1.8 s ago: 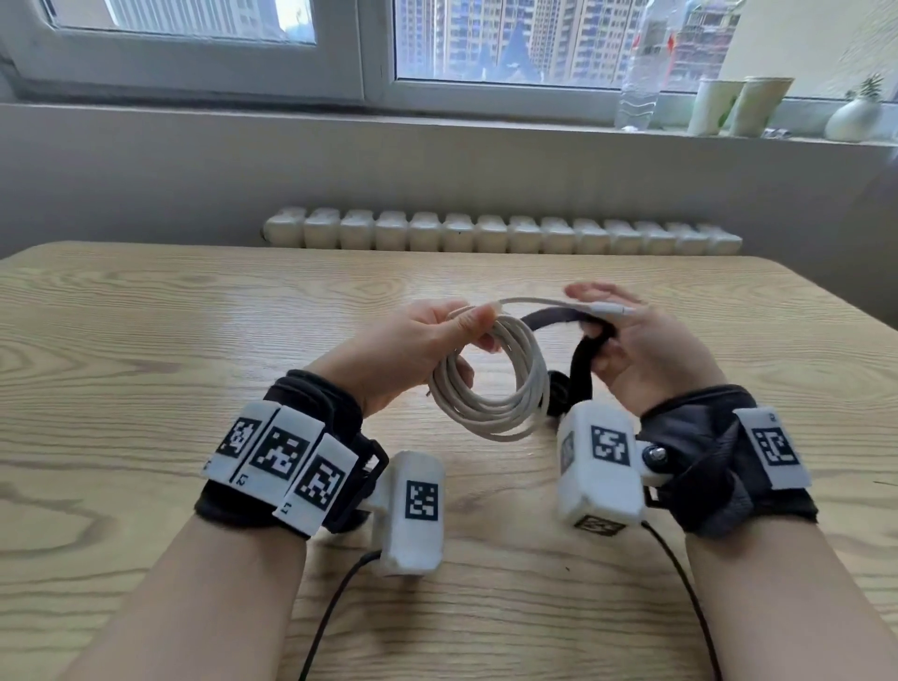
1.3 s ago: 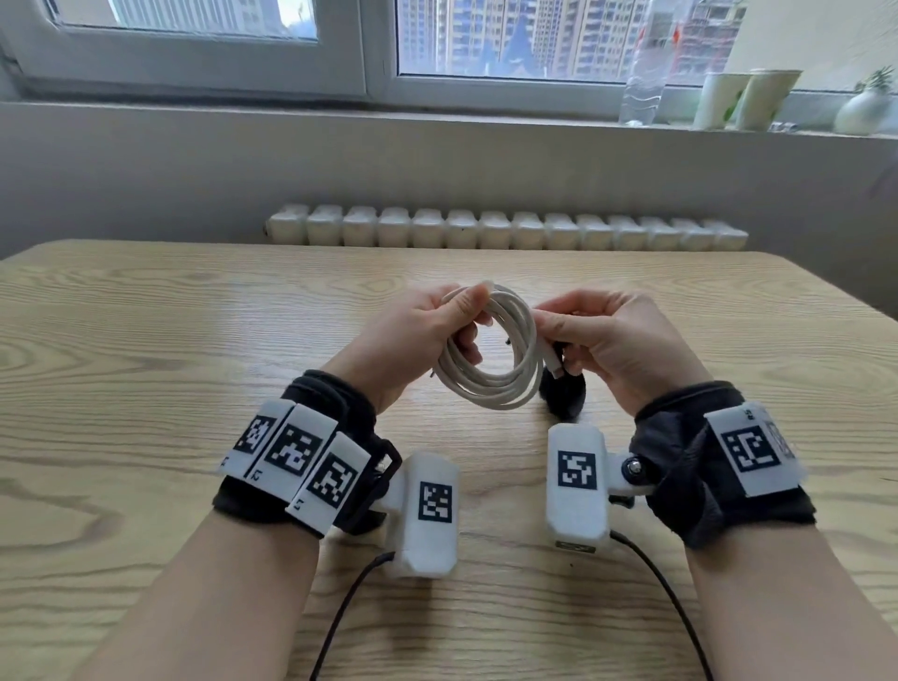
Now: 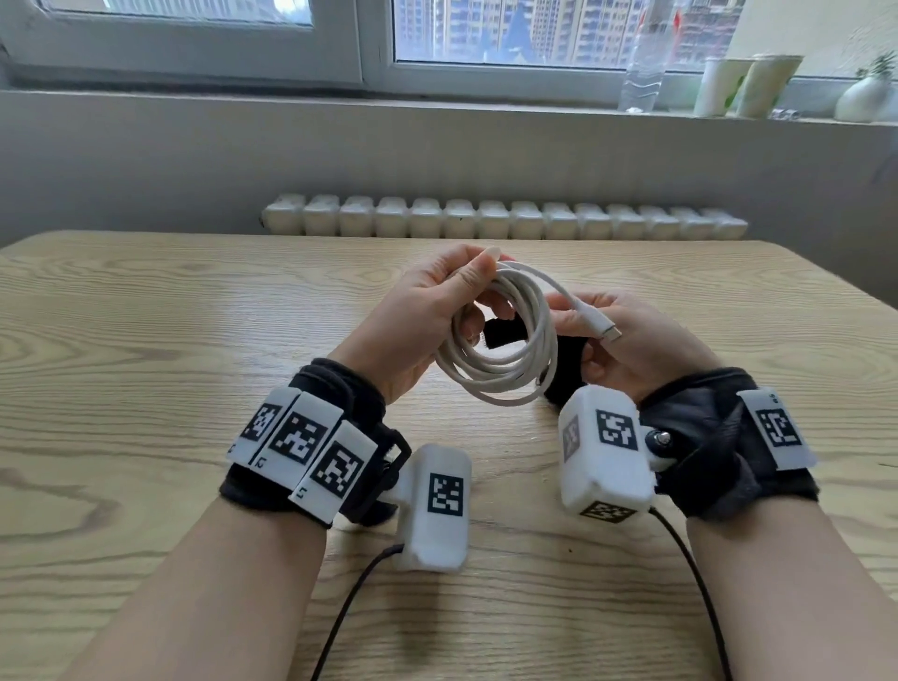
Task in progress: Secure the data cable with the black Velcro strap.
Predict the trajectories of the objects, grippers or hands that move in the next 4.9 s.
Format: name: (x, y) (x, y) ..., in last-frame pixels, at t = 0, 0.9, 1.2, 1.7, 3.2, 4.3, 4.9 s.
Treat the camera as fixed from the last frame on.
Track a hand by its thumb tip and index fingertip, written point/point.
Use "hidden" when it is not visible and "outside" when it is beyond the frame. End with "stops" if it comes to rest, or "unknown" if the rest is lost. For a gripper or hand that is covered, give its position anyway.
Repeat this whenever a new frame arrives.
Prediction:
coiled white data cable: (498, 337) (478, 340) (478, 347) (492, 376) (477, 313) (479, 358) (480, 367)
black Velcro strap: (558, 358) (526, 384) (524, 384) (511, 341) (476, 305) (527, 285) (511, 295)
left hand: (493, 256)/(520, 273) (473, 267)/(487, 288) (477, 274)/(488, 295) (507, 289)/(519, 311) (460, 238)/(480, 259) (494, 275)/(500, 293) (497, 279)/(500, 291)
right hand: (531, 323)/(523, 318) (572, 234)/(576, 251) (478, 352)/(490, 328) (523, 274)/(531, 270) (496, 384)/(480, 347) (543, 284)/(529, 282) (530, 294)/(540, 308)

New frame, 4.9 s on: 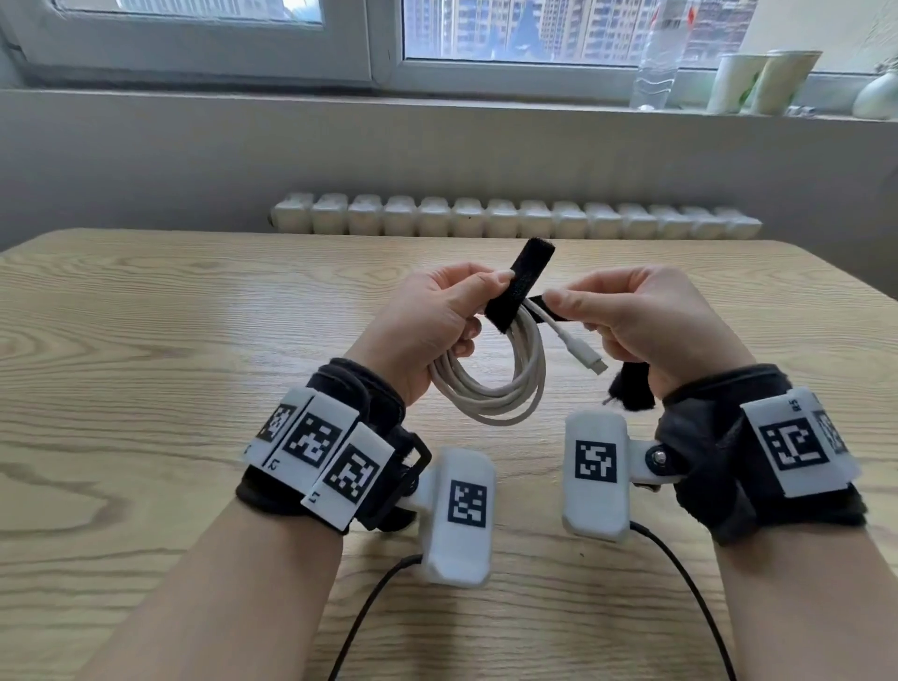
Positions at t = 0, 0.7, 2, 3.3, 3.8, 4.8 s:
coiled white data cable: (490, 368) (495, 366) (495, 321) (541, 305) (537, 305) (512, 309)
black Velcro strap: (522, 295) (504, 302) (508, 296) (509, 285) (497, 285) (500, 267)
left hand: (508, 279)/(511, 291) (509, 298)/(515, 304) (497, 278)/(498, 283) (523, 269)/(522, 268) (517, 268)/(516, 264) (497, 266)/(502, 272)
right hand: (541, 295)/(551, 308) (508, 304)/(514, 317) (561, 286)/(553, 283) (514, 310)/(517, 312) (499, 311)/(504, 311) (542, 316)/(555, 307)

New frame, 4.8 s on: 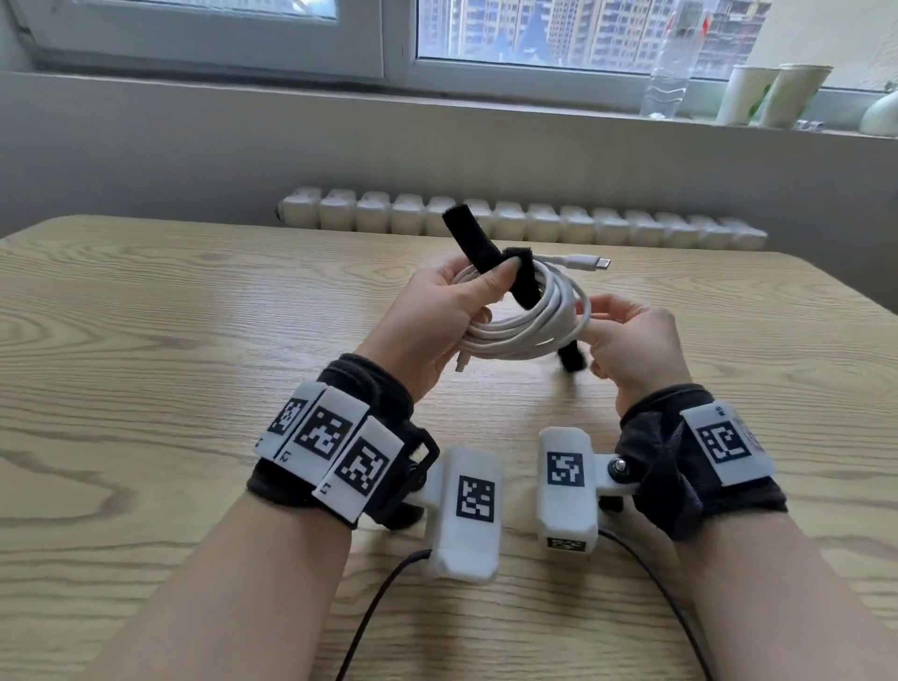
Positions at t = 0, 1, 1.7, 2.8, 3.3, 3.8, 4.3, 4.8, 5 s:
coiled white data cable: (525, 312) (540, 347) (536, 369) (506, 348) (505, 330) (491, 321) (511, 324) (531, 329) (536, 328)
black Velcro strap: (514, 270) (538, 299) (550, 312) (515, 302) (501, 282) (496, 274) (495, 285) (506, 288) (519, 287)
left hand: (512, 268)/(516, 274) (538, 294)/(545, 303) (541, 302)/(552, 326) (496, 279)/(509, 281) (482, 256)/(497, 259) (470, 261)/(483, 266) (479, 253)/(498, 261) (504, 252)/(524, 256) (511, 256)/(530, 256)
right hand: (552, 320)/(566, 311) (551, 296)/(532, 310) (599, 267)/(601, 276) (526, 306)/(526, 286) (540, 263)/(537, 291) (546, 270)/(547, 281) (514, 289)/(529, 311) (503, 307)/(532, 272) (504, 315)/(519, 301)

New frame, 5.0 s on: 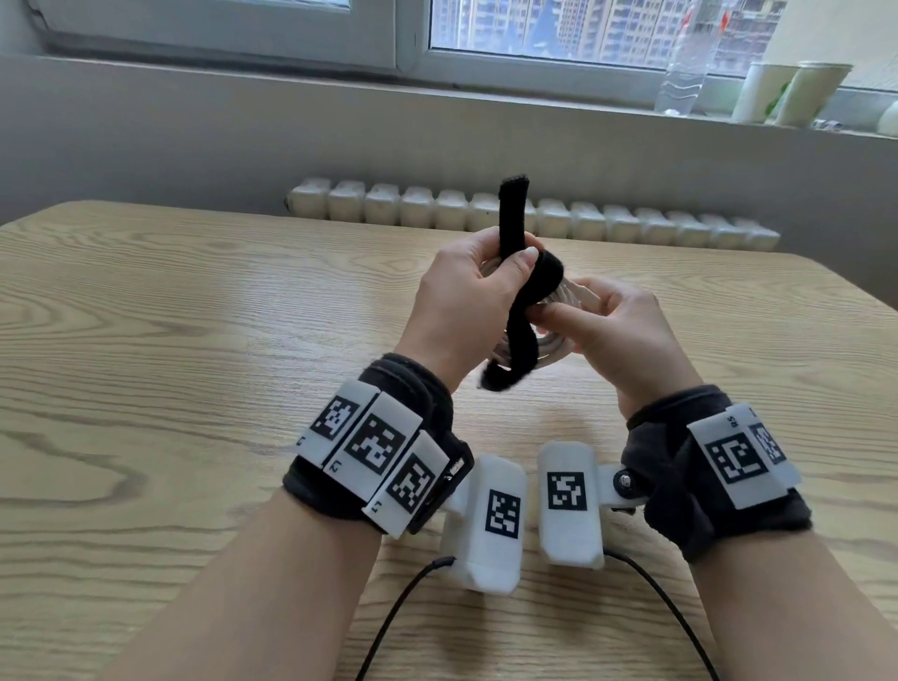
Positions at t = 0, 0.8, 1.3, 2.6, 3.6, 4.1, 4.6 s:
coiled white data cable: (550, 323) (546, 341) (545, 344) (547, 349) (542, 345) (535, 333) (545, 378)
black Velcro strap: (533, 281) (546, 290) (547, 291) (550, 296) (539, 295) (534, 293) (564, 327)
left hand: (527, 249)/(546, 249) (538, 268)/(551, 275) (533, 272)/(548, 274) (537, 274)/(552, 277) (526, 281)/(543, 283) (511, 282)/(537, 287) (568, 313)/(566, 332)
right hand: (518, 309)/(532, 295) (533, 317)/(536, 287) (545, 322)/(532, 283) (539, 333)/(537, 304) (587, 299)/(554, 278) (545, 322)/(551, 300) (597, 278)/(609, 258)

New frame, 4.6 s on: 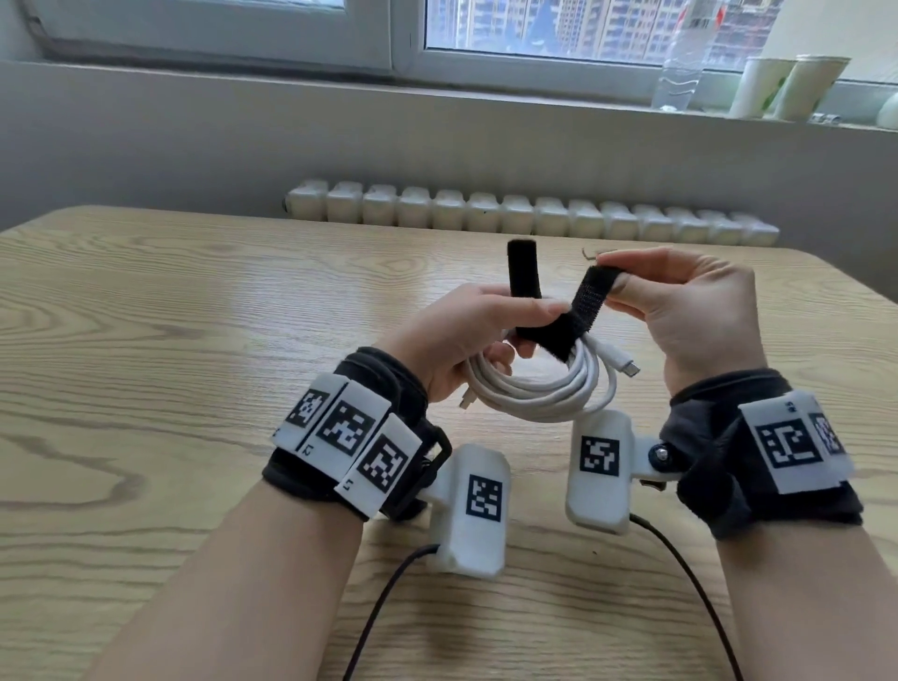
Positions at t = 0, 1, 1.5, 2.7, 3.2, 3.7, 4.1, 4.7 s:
coiled white data cable: (540, 376) (528, 366) (518, 350) (508, 318) (507, 315) (517, 313) (532, 302) (528, 376)
black Velcro strap: (558, 326) (540, 310) (521, 298) (498, 270) (490, 265) (493, 266) (521, 263) (557, 321)
left hand: (562, 312)/(561, 330) (538, 300)/(545, 303) (522, 280)/(532, 278) (518, 283)/(505, 266) (506, 296)/(501, 275) (517, 303)/(503, 285) (498, 257)/(518, 263) (541, 286)/(555, 299)
right hand: (591, 276)/(602, 256) (561, 277)/(567, 275) (537, 284)/(545, 305) (545, 266)/(542, 306) (537, 319)/(523, 302) (513, 330)/(508, 328) (544, 304)/(538, 306) (594, 287)/(600, 294)

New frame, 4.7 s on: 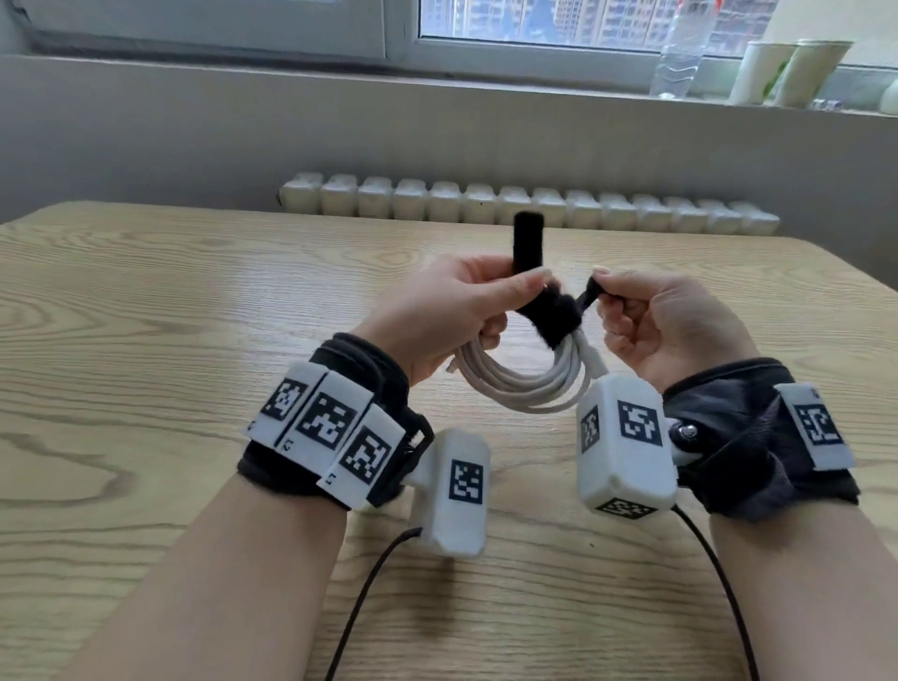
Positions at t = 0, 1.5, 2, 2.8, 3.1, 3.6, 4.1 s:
coiled white data cable: (523, 368) (495, 391) (505, 374) (516, 366) (501, 320) (523, 293) (515, 264)
black Velcro strap: (553, 312) (538, 346) (543, 335) (546, 309) (502, 269) (526, 249) (509, 228)
left hand: (536, 276)/(551, 289) (550, 308)/(555, 319) (533, 297)/(529, 287) (534, 291)/(531, 298) (481, 254)/(487, 263) (503, 291)/(490, 282) (483, 271)/(487, 269)
right hand: (591, 277)/(596, 284) (541, 287)/(553, 283) (543, 295)/(536, 286) (557, 271)/(556, 263) (520, 306)/(519, 312) (537, 292)/(547, 280) (527, 257)/(550, 247)

